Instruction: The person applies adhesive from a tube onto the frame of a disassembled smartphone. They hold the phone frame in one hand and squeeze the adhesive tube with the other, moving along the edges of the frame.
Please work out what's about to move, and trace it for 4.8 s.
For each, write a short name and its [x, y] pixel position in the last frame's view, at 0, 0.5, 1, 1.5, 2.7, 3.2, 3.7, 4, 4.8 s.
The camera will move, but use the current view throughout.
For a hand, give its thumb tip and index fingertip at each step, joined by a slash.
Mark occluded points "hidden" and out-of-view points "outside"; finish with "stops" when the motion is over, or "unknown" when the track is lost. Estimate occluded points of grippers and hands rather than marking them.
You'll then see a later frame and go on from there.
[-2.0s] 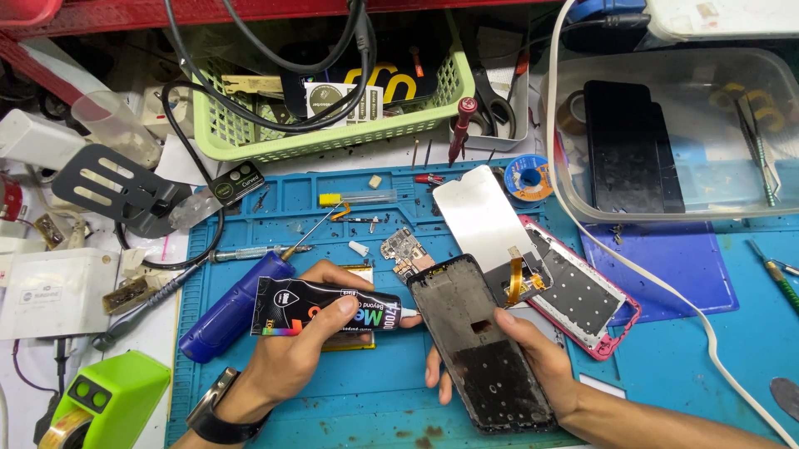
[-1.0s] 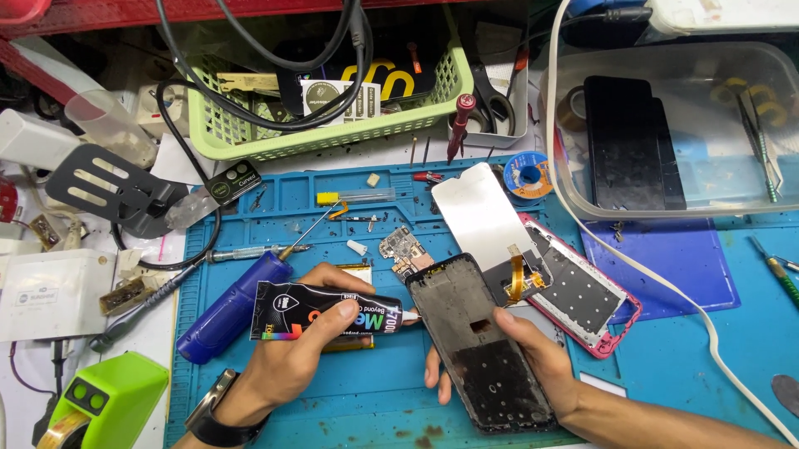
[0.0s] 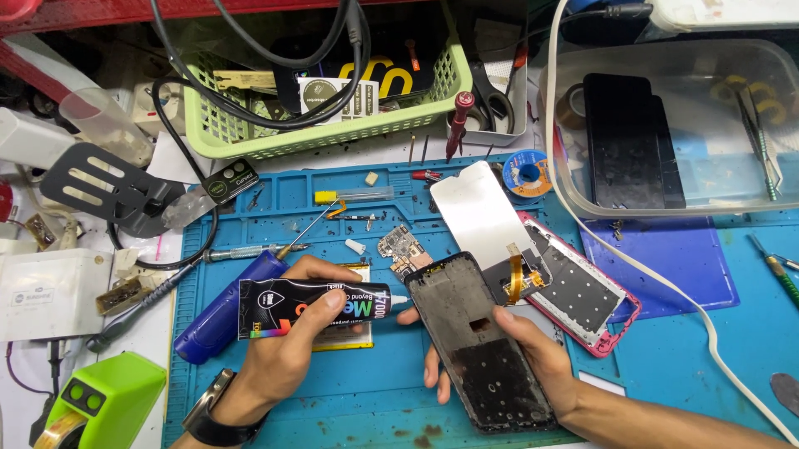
black adhesive tube: [315, 307] [314, 307] [310, 304] [308, 304] [330, 320] [336, 327] [338, 328] [336, 326] [330, 320]
left hand: [341, 292]/[358, 286] [341, 292]/[358, 284] [336, 287]/[354, 282] [335, 286]/[352, 279] [359, 311]/[375, 306] [363, 319]/[379, 313] [366, 320]/[384, 314] [365, 315]/[381, 310] [358, 311]/[375, 306]

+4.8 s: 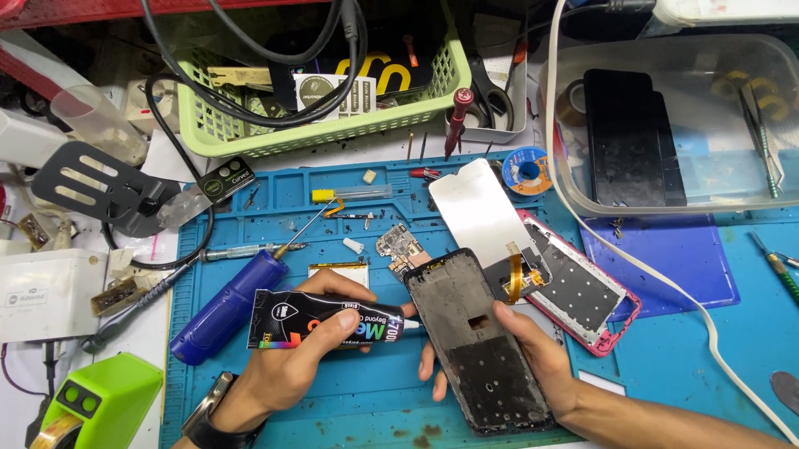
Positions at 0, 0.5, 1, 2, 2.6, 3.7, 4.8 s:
black adhesive tube: [327, 322] [324, 317] [323, 318] [345, 339] [345, 342] [339, 333] [337, 330]
left hand: [356, 312]/[373, 306] [353, 307]/[370, 299] [352, 307]/[369, 300] [373, 333]/[388, 326] [375, 338]/[390, 332] [366, 326]/[384, 319] [365, 322]/[383, 315]
right hand: [493, 299]/[406, 310] [495, 299]/[410, 309] [494, 299]/[409, 311] [493, 297]/[416, 302] [489, 299]/[418, 299] [489, 299]/[423, 290] [489, 299]/[422, 293]

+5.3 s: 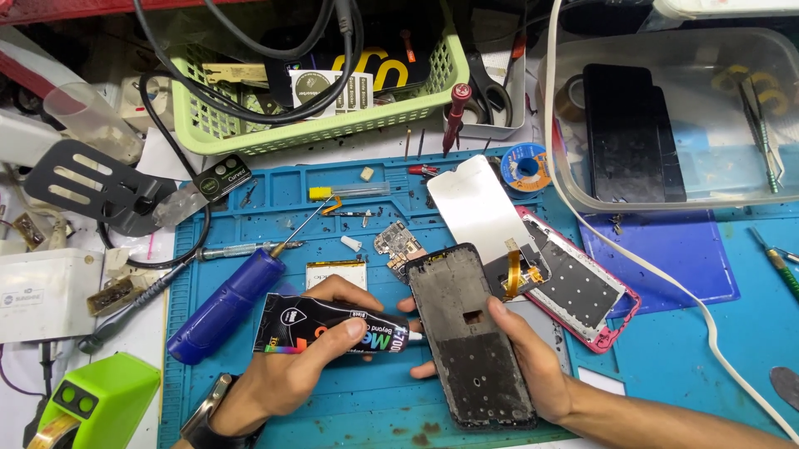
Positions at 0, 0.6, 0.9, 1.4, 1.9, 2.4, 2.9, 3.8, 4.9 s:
black adhesive tube: [333, 328] [334, 327] [333, 329] [342, 339] [349, 349] [354, 352] [351, 351] [350, 349] [348, 344]
left hand: [363, 319]/[380, 314] [364, 320]/[380, 313] [363, 320]/[381, 313] [372, 333]/[388, 329] [381, 345]/[398, 343] [384, 347]/[399, 345] [382, 346]/[396, 344] [380, 342]/[396, 340] [380, 336]/[396, 334]
right hand: [488, 297]/[420, 289] [489, 296]/[421, 289] [488, 295]/[420, 290] [489, 296]/[415, 293] [490, 290]/[417, 288] [499, 281]/[421, 275] stops

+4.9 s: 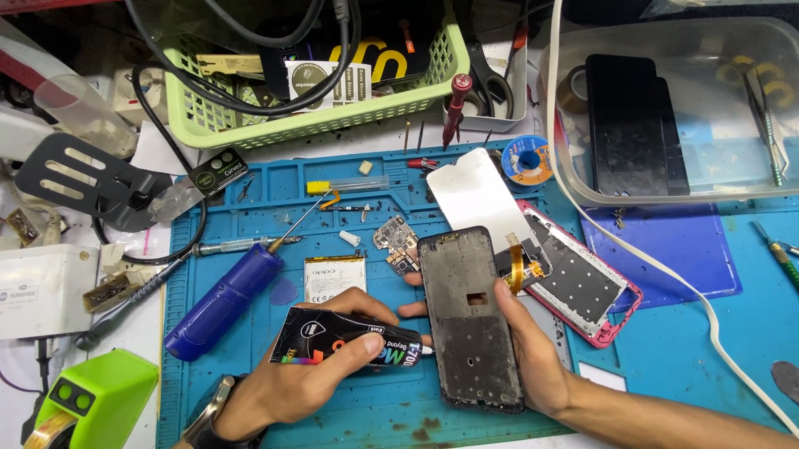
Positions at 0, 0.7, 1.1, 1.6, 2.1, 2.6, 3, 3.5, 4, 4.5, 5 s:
black adhesive tube: [347, 340] [347, 340] [346, 338] [347, 339] [346, 337] [345, 334] [346, 336] [348, 340] [357, 354] stops
left hand: [379, 333]/[396, 330] [378, 333]/[394, 328] [379, 331]/[392, 325] [379, 332]/[394, 326] [377, 330]/[392, 324] [376, 324]/[391, 316] [379, 328]/[391, 321] [381, 334]/[396, 328] [390, 352]/[405, 346] [396, 361]/[412, 354] [395, 360]/[411, 353]

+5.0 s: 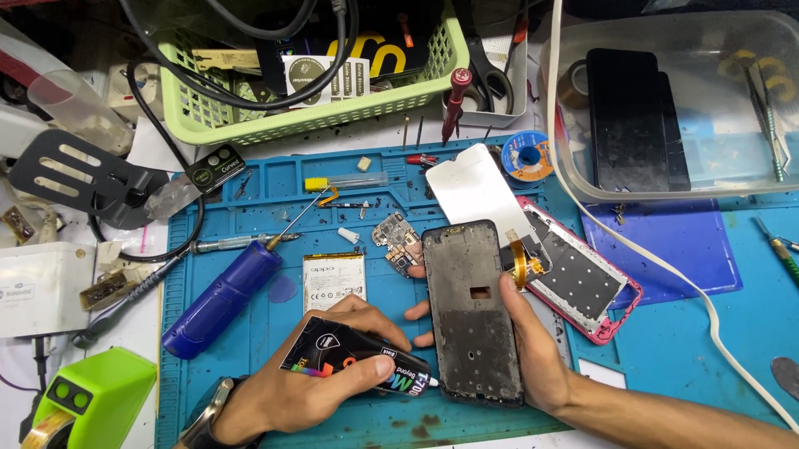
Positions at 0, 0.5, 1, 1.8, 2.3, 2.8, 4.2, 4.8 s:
black adhesive tube: [358, 358] [356, 353] [357, 353] [356, 351] [352, 347] [350, 344] [360, 357] [366, 359]
black smartphone frame: [473, 313] [472, 313] [473, 313] [472, 313] [471, 313] [472, 314] [477, 310] [487, 302]
left hand: [394, 357]/[411, 351] [390, 352]/[405, 346] [392, 351]/[405, 347] [388, 346]/[404, 341] [387, 342]/[402, 337] [384, 338]/[400, 333] [395, 359]/[410, 352] [400, 361]/[416, 352]
right hand: [505, 270]/[421, 271] [505, 270]/[421, 271] [502, 271]/[420, 271] [501, 270]/[419, 270] [501, 270]/[419, 270] [500, 270]/[420, 271] [513, 271]/[427, 265] [534, 270]/[447, 248]

